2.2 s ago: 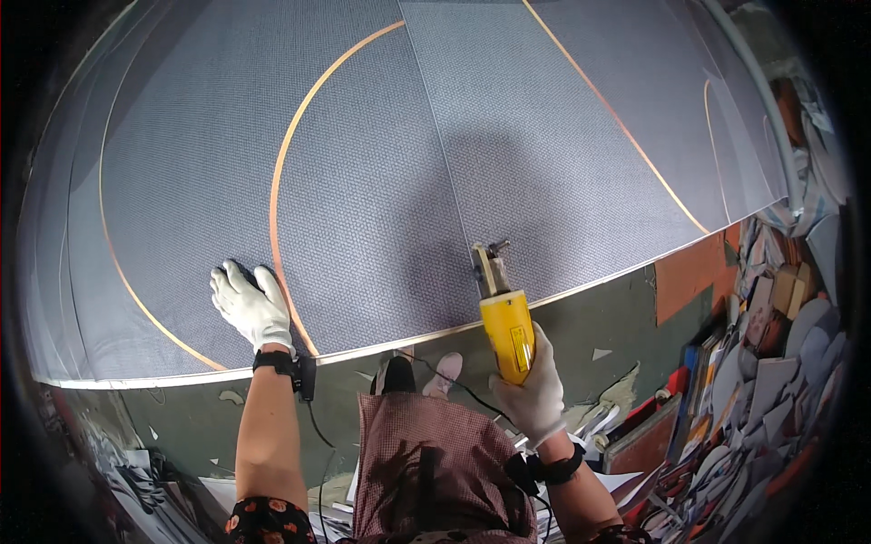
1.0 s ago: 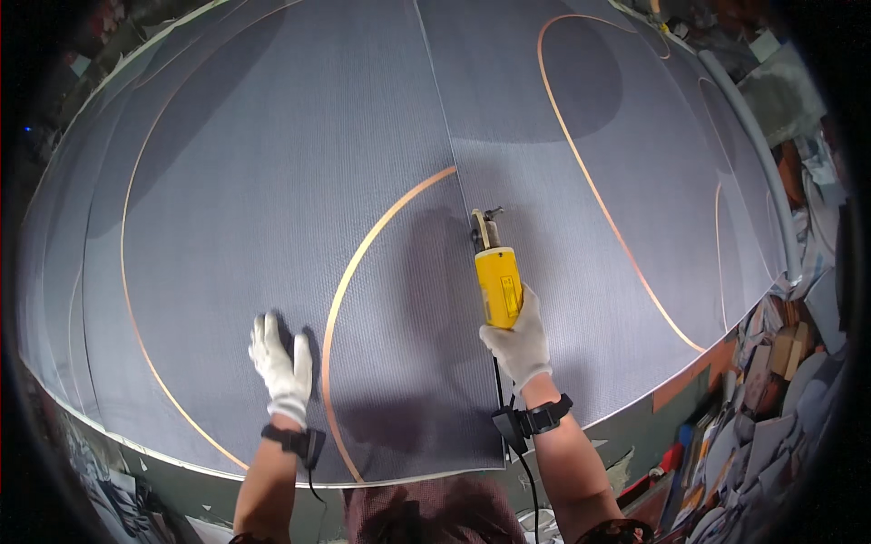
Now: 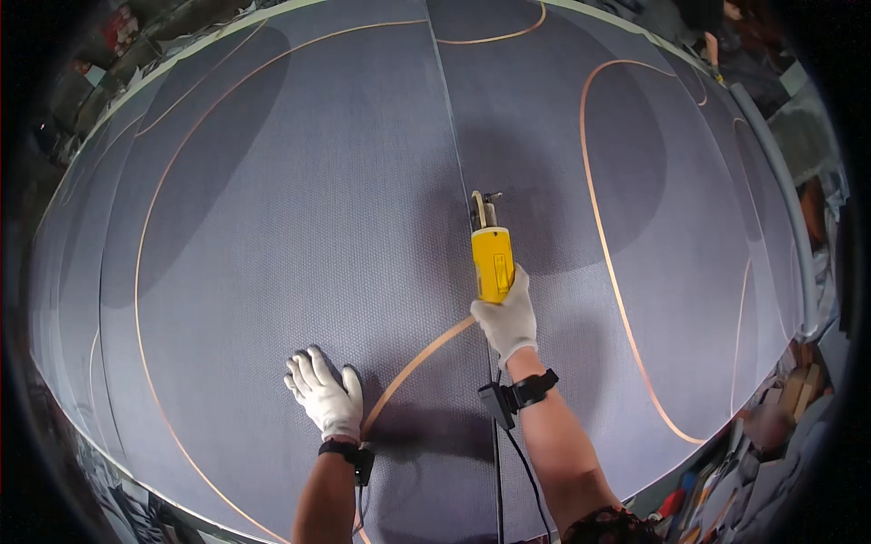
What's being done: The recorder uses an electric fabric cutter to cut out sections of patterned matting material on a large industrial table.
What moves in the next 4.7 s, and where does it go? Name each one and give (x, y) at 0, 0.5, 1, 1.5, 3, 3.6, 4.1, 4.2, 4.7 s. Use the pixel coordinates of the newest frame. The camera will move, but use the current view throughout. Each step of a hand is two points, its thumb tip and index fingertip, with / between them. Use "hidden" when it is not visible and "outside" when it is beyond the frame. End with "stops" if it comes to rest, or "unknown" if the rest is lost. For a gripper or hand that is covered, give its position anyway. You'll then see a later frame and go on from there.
yellow electric fabric cutter: (491, 253) (480, 178) (614, 377) outside (760, 405) (747, 415) (750, 411) (750, 411) (753, 396)
left hand: (342, 372)/(306, 350) (350, 374)/(312, 349) (342, 346)/(308, 327) (456, 378)/(436, 352) (693, 353)/(683, 345) (706, 354)/(701, 346) unknown
right hand: (484, 307)/(511, 267) (468, 220)/(496, 189) (603, 431)/(607, 391) outside (758, 430)/(759, 410) (748, 436)/(754, 413) (749, 432)/(756, 410) (749, 431)/(756, 409) (751, 417)/(758, 395)

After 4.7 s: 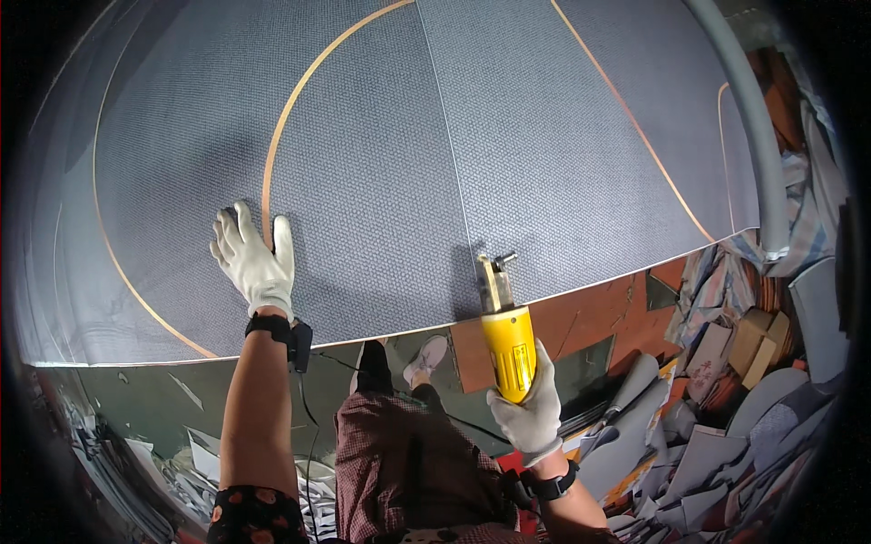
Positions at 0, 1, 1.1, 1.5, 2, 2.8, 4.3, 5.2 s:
yellow electric fabric cutter: (508, 339) (483, 169) (480, 152) (463, 92) (449, 38) outside hidden hidden
purple patterned mat with grey backing: (252, 150) (252, 150) (252, 150) (252, 150) (252, 150) (252, 150) (252, 150) (240, 95)
left hand: (277, 221)/(235, 206) (287, 245)/(246, 223) (287, 247)/(248, 226) (297, 270)/(254, 244) (306, 294)/(263, 273) (323, 289)/(277, 271) (256, 233)/(230, 221) (248, 285)/(227, 261)
right hand: (493, 390)/(535, 342) (472, 229)/(506, 180) (470, 210)/(502, 161) (453, 146)/(485, 107) (442, 81)/(468, 54) (431, 8)/outside (413, 312)/(424, 300) (367, 323)/(344, 329)

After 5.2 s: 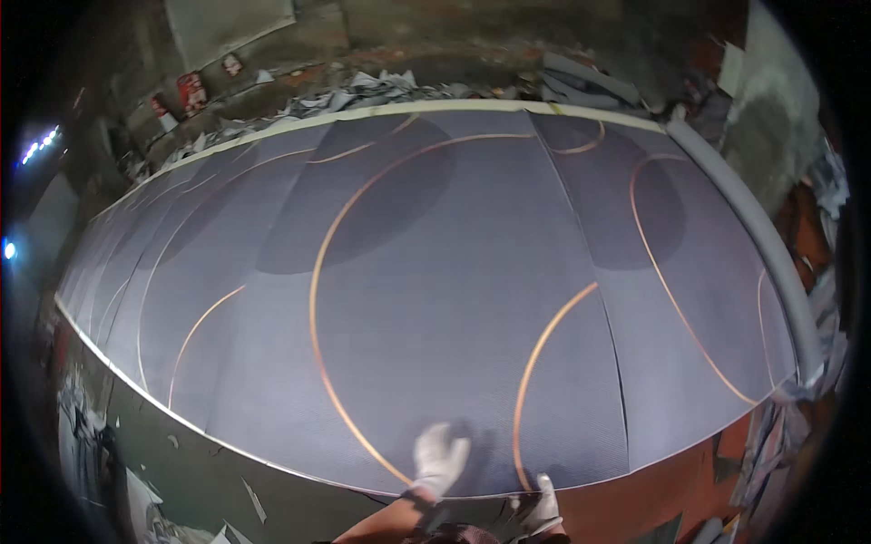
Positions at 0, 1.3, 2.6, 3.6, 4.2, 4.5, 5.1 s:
purple patterned mat with grey backing: (422, 292) (372, 273) (395, 319) stops
purple patterned mat with grey backing: (197, 272) (197, 272) (197, 272) (197, 272) (170, 293) (170, 276) (99, 338)
purple patterned matting with rolled end: (674, 279) (674, 279) (706, 278) (600, 227) stops
left hand: (465, 444)/(445, 424) (344, 385)/(307, 353) (329, 446)/(309, 435) (221, 439)/(233, 437) (217, 423)/(228, 426) (154, 337)/(157, 356) (92, 487)/(89, 477)
right hand: (543, 476)/(520, 482) (460, 99)/(460, 97) (649, 438)/(643, 441) (471, 424)/(467, 432) (470, 457)/(478, 460) (411, 444)/(420, 450) (180, 392)/(168, 342)

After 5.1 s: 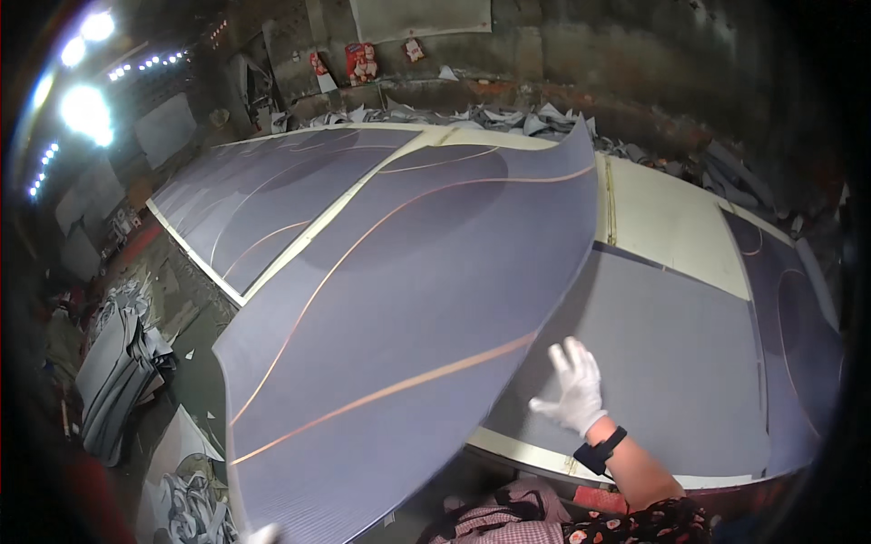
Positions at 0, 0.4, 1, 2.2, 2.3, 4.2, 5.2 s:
purple patterned mat with grey backing: (653, 354) (653, 354) (653, 354) (653, 354) (653, 354) (653, 354) (624, 376)
purple patterned mat with grey backing: (401, 313) (452, 330) (496, 293) (669, 327) (693, 351) (648, 369) (643, 366)
left hand: (280, 538)/(261, 514) (250, 298)/(238, 270) (468, 338)/(456, 320) (552, 362)/(543, 351) (612, 430)/(605, 430) (690, 451)/(679, 457) (597, 456)/(583, 446)
right hand: (538, 404)/(558, 348) (496, 481)/(504, 472) (608, 319)/(613, 329) (816, 355)/(816, 346) (806, 410)/(799, 416) (668, 482)/(653, 488) (691, 466)/(684, 466)

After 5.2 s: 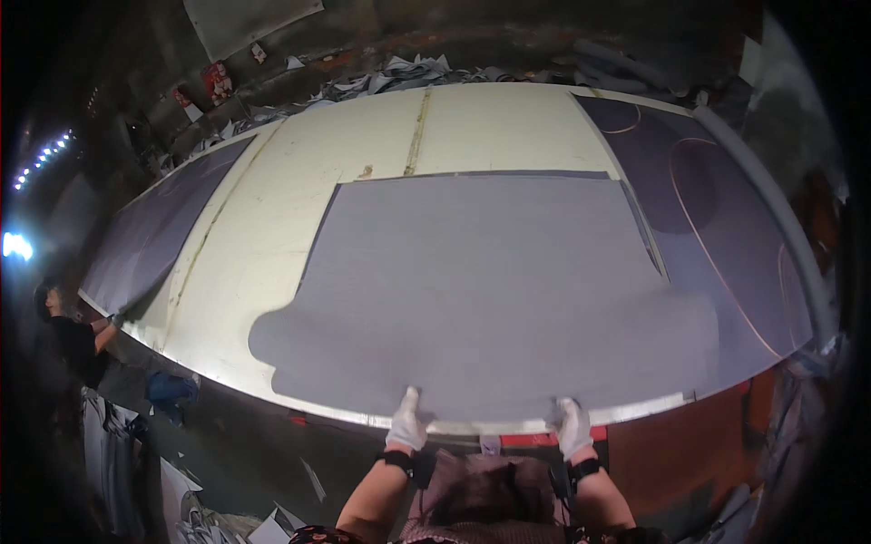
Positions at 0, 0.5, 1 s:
purple patterned mat with grey backing: (476, 299) (416, 445) (461, 307)
purple patterned mat with grey backing: (476, 286) (452, 378) (461, 312)
left hand: (422, 398)/(414, 387) (381, 506)/(365, 476) (373, 446)/(396, 466)
right hand: (565, 399)/(558, 399) (563, 535)/(545, 541) (519, 268)/(534, 243)

